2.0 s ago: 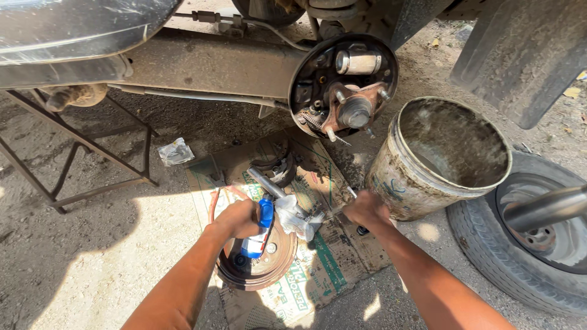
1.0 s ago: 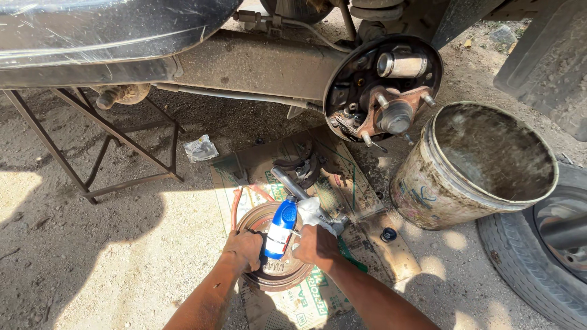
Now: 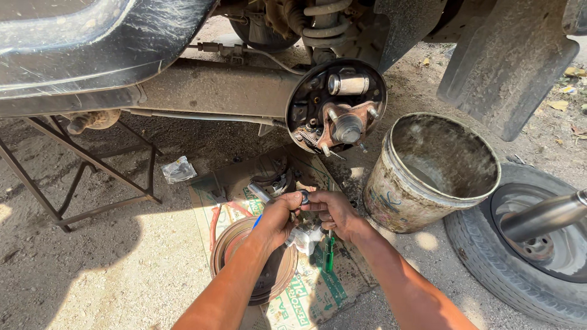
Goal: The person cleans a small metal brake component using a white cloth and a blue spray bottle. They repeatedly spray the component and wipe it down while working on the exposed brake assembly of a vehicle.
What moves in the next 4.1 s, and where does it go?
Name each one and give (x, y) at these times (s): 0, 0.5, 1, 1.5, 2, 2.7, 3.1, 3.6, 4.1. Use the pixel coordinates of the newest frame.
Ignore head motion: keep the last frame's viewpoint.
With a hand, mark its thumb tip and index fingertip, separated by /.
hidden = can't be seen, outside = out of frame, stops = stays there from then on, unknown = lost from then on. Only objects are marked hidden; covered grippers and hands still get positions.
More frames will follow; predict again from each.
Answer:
large green-handled screwdriver: (329, 248) (338, 236) (340, 239) (348, 229) (349, 229) (351, 231) (348, 228) (353, 236) (350, 244)
small metal brake piston with rubber seal: (304, 197) (304, 192) (307, 192) (316, 192) (304, 199) (306, 202) (305, 199) (291, 194) (284, 192)
left hand: (301, 192)/(305, 195) (303, 191)/(302, 192) (301, 192)/(297, 204) (307, 195)/(311, 201) (312, 205)/(309, 204) (316, 212)/(316, 211) (309, 198)/(310, 212) (289, 192)/(289, 194) (283, 193)/(276, 194)
right hand: (312, 199)/(307, 203) (310, 199)/(315, 196) (312, 189)/(317, 189) (318, 192)/(318, 188) (308, 198)/(311, 194) (312, 202)/(316, 198) (311, 199)/(314, 192) (308, 204)/(313, 188) (307, 220)/(308, 219)

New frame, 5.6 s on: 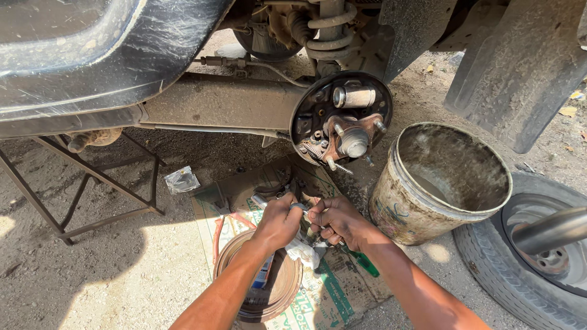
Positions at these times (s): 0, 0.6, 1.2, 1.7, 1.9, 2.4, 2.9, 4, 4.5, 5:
large green-handled screwdriver: (356, 255) (359, 193) (310, 210) (342, 261) (347, 250) (345, 259) (364, 264) (341, 251) (347, 255) (357, 196)
small green screwdriver: hidden hidden hidden hidden hidden outside outside (260, 207) (316, 185) (350, 198)
small metal brake piston with rubber seal: (299, 209) (305, 235) (289, 227) (308, 221) (300, 216) (297, 233) (316, 237) (302, 220) (316, 211) (320, 221)
left hand: (297, 207)/(293, 209) (302, 238)/(289, 244) (290, 210)/(294, 228) (304, 210)/(305, 216) (294, 205)/(297, 222) (216, 303)/(209, 284) outside/(199, 315) (250, 207)/(249, 208) (311, 195)/(315, 202) (327, 213)/(326, 212)
right hand: (309, 216)/(313, 217) (325, 223)/(316, 222) (293, 222)/(296, 216) (316, 216)/(307, 215) (309, 218)/(309, 212) (298, 231)/(302, 228) (315, 236)/(321, 231) (306, 217)/(310, 215) (315, 210)/(316, 212) (343, 208)/(355, 214)

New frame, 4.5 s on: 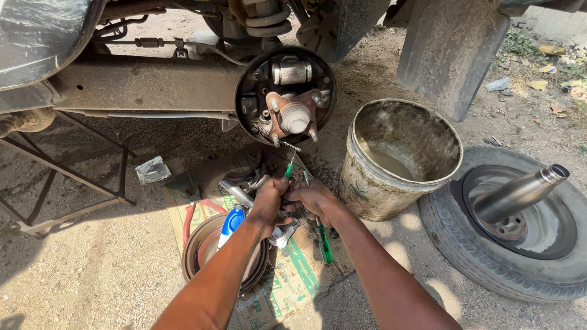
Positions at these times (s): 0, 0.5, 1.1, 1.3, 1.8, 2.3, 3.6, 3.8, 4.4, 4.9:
blue bottle with white label: (231, 227) (231, 227) (231, 227) (231, 227) (231, 227) (231, 227) (240, 235) (246, 232) (240, 233) (240, 219)
large green-handled screwdriver: (322, 238) (333, 179) (355, 207) (357, 201) (336, 240) (291, 274) stops
small green screwdriver: (289, 170) (328, 181) (339, 217) (343, 230) stops
small metal brake piston with rubber seal: (290, 196) (297, 206) (284, 203) (285, 199) (282, 198) (257, 188) hidden hidden hidden (311, 209)
left hand: (284, 180)/(289, 187) (303, 197)/(302, 196) (293, 205)/(288, 201) (291, 199)/(282, 196) (279, 192)/(274, 199) (263, 188)/(260, 192) (258, 221)/(246, 211) (266, 220)/(266, 210) (267, 231)/(267, 214) (263, 224)/(253, 197)
right hand: (289, 195)/(291, 197) (319, 191)/(332, 197) (360, 227)/(362, 228) (353, 215)/(361, 219) (317, 208)/(322, 194) (280, 217)/(283, 197) (269, 205)/(276, 195) (248, 203)/(266, 197) (265, 202)/(256, 196) (301, 193)/(305, 201)

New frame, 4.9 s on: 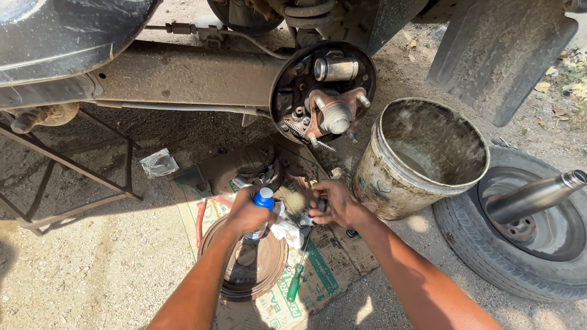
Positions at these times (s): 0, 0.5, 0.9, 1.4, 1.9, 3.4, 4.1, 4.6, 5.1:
blue bottle with white label: (260, 214) (266, 220) (266, 221) (254, 221) (252, 224) (266, 218) (249, 214) (246, 208) (246, 205)
large green-handled screwdriver: (298, 270) (298, 270) (298, 270) (298, 270) (300, 222) (320, 251) (317, 251) stops
small metal brake piston with rubber seal: (322, 205) (316, 211) (311, 215) (306, 221) (306, 221) (306, 221) (297, 206) (295, 208) (293, 210)
small white bottle cap: (266, 192) (280, 205) (289, 193) (313, 186) stops
left hand: (275, 219)/(264, 192) (283, 228)/(279, 214) (286, 232)/(286, 213) (274, 226)/(266, 204) (273, 226)/(265, 204) (282, 222)/(274, 215) (280, 219)/(276, 209) stops
right hand: (312, 189)/(316, 198) (279, 199)/(279, 196) (296, 184)/(291, 186) (317, 255)/(304, 251) (318, 222)/(313, 216) (326, 246)/(330, 240) (286, 218)/(283, 202) (285, 222)/(285, 207) (285, 224)/(282, 209)

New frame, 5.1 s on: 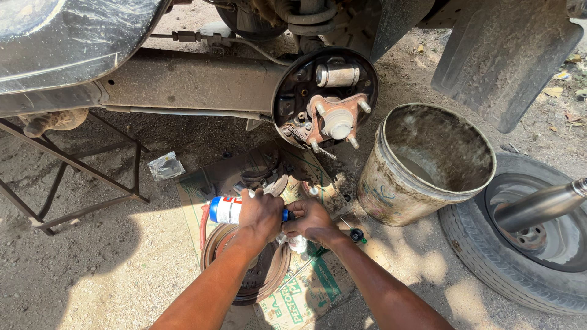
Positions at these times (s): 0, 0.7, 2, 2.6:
right hand: (284, 229)/(282, 214) (284, 229)/(282, 217) (284, 228)/(285, 213) (288, 218)/(283, 200)

